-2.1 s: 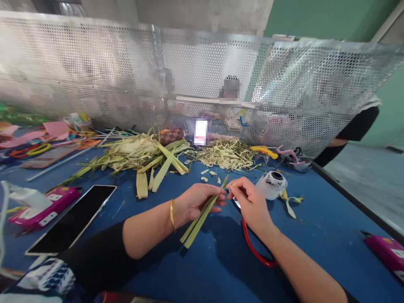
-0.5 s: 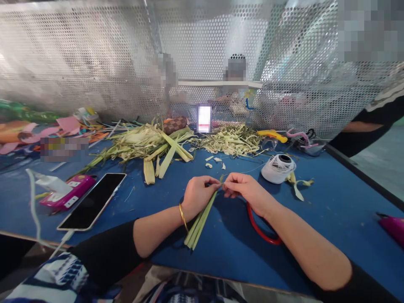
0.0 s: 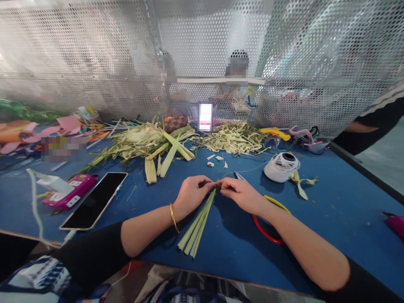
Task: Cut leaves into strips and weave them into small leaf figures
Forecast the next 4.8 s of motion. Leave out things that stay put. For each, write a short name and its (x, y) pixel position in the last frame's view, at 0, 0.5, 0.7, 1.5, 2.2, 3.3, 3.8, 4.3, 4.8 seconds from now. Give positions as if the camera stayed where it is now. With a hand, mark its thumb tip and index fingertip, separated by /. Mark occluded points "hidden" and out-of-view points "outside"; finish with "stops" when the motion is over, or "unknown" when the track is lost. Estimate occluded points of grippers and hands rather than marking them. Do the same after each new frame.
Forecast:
bundle of green leaf strips: (202, 219) (202, 220) (201, 223) (201, 225) (196, 225) (196, 221) stops
left hand: (213, 184)/(215, 189) (220, 183)/(220, 187) (221, 186)/(218, 191) (220, 192)/(220, 197) (224, 190)/(223, 199) (222, 186)/(224, 195) (221, 183)/(220, 191) (221, 187)/(219, 186) (215, 186)/(218, 186)
right hand: (221, 192)/(225, 195) (221, 192)/(225, 196) (220, 190)/(225, 193) (219, 179)/(220, 178) (220, 179)/(219, 179) (230, 176)/(227, 176) (225, 183)/(224, 189) (223, 187)/(221, 186) (224, 187)/(215, 181)

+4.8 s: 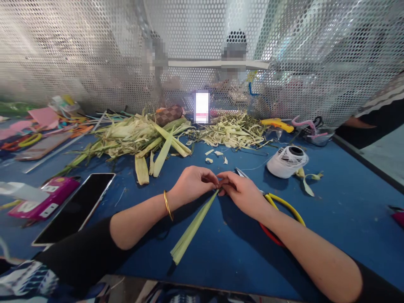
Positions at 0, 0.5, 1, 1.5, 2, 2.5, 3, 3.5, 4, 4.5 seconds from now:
bundle of green leaf strips: (196, 223) (191, 216) (201, 217) (197, 215) (195, 226) (194, 226) (195, 233) (198, 230) (189, 213) (188, 213)
left hand: (215, 186)/(218, 186) (215, 180)/(219, 181) (217, 181)/(219, 184) (204, 178)/(204, 183) (216, 176)/(210, 182) (222, 180)/(209, 188) (219, 193)/(219, 193) (223, 190)/(220, 194) (220, 183)/(219, 185) (218, 184)/(217, 183)
right hand: (224, 186)/(215, 180) (222, 185)/(215, 179) (221, 183)/(222, 190) (223, 190)/(225, 198) (217, 192)/(221, 199) (218, 193)/(222, 201) (218, 188)/(221, 193) (222, 191)/(213, 185) (221, 184)/(223, 189) (218, 191)/(221, 197)

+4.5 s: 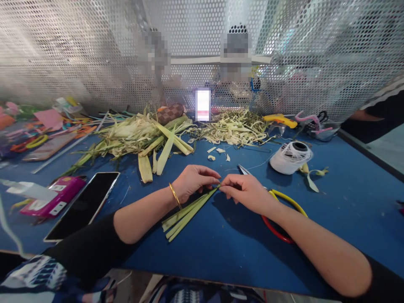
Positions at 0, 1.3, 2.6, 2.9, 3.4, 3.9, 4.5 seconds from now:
bundle of green leaf strips: (192, 210) (195, 216) (196, 209) (196, 212) (193, 218) (195, 217) (203, 187)
left hand: (221, 181)/(220, 179) (219, 179)/(222, 175) (215, 175)/(216, 178) (217, 171)/(213, 177) (216, 175)/(214, 182) (220, 174)/(217, 180) (230, 170)/(226, 172)
right hand: (221, 187)/(224, 194) (222, 183)/(218, 183) (225, 178)/(224, 185) (223, 180)/(225, 188) (221, 182)/(223, 190) (219, 186)/(221, 189) (235, 169)/(230, 172)

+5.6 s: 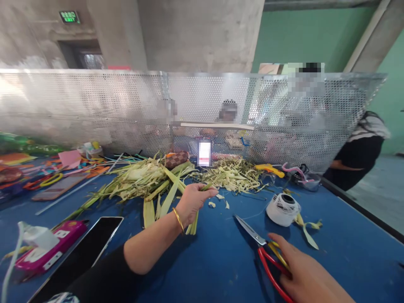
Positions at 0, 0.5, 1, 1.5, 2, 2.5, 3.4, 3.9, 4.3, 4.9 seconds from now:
bundle of green leaf strips: (197, 206) (191, 198) (194, 197) (197, 195) (197, 203) (202, 194) (204, 251) (234, 181) (213, 197) (234, 201)
red and yellow scissors: (269, 251) (236, 215) (240, 222) (243, 220) (248, 218) (232, 238) (238, 256) stops
left hand: (218, 191)/(215, 193) (210, 183)/(207, 185) (210, 184)/(208, 187) (212, 188)/(210, 194) (215, 189)/(212, 192) (226, 174)/(218, 181) (225, 216)/(230, 227) (222, 209)/(226, 215) (230, 217)/(231, 218) (238, 235)/(239, 237)
right hand: (285, 272)/(265, 238) (246, 204)/(226, 206) (240, 203)/(218, 218) (240, 199)/(218, 218) (238, 198)/(224, 213) (227, 248)/(227, 232) (234, 217)/(223, 214) (229, 213)/(231, 219) (219, 226)/(221, 226) (227, 217)/(231, 222)

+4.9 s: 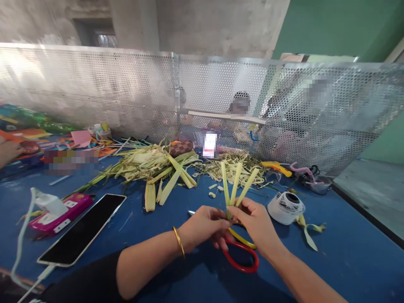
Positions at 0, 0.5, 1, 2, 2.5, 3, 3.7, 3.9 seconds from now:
bundle of green leaf strips: (234, 193) (222, 211) (224, 206) (231, 204) (217, 212) (219, 208) (221, 213) (218, 213)
left hand: (234, 226)/(235, 228) (235, 227)/(235, 227) (236, 223)/(236, 229) (228, 207)/(229, 220) (217, 200)/(221, 208) (217, 197)/(221, 206) (227, 211)/(230, 211) (225, 208)/(228, 216)
right hand: (226, 208)/(229, 213) (231, 200)/(233, 204) (226, 206)/(229, 209) (233, 210)/(230, 211) (220, 236)/(214, 232) (227, 219)/(224, 217) (229, 203)/(232, 212) (225, 206)/(235, 228)

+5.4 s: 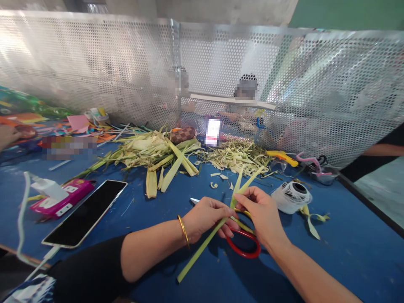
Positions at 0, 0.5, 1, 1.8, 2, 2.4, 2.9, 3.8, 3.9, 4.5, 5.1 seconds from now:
bundle of green leaf strips: (230, 212) (232, 215) (230, 216) (224, 205) (221, 198) (225, 203) (229, 207) (220, 200) (219, 201) (227, 208) (226, 210)
left hand: (237, 211)/(237, 221) (246, 217)/(235, 228) (242, 214)/(238, 224) (225, 197)/(229, 208) (222, 192)/(226, 201) (226, 197)/(231, 200) (231, 206)/(236, 209) (219, 188)/(227, 195) (218, 188)/(227, 195) (233, 212)/(237, 216) (230, 206)/(234, 214)
right hand: (234, 193)/(241, 199) (236, 198)/(235, 201) (233, 200)/(235, 205) (235, 195)/(239, 205) (228, 212)/(237, 222) (231, 197)/(230, 202) (232, 195)/(238, 207) (225, 210)/(233, 219) (228, 210)/(236, 220) (230, 202)/(229, 201) (237, 201)/(232, 207)

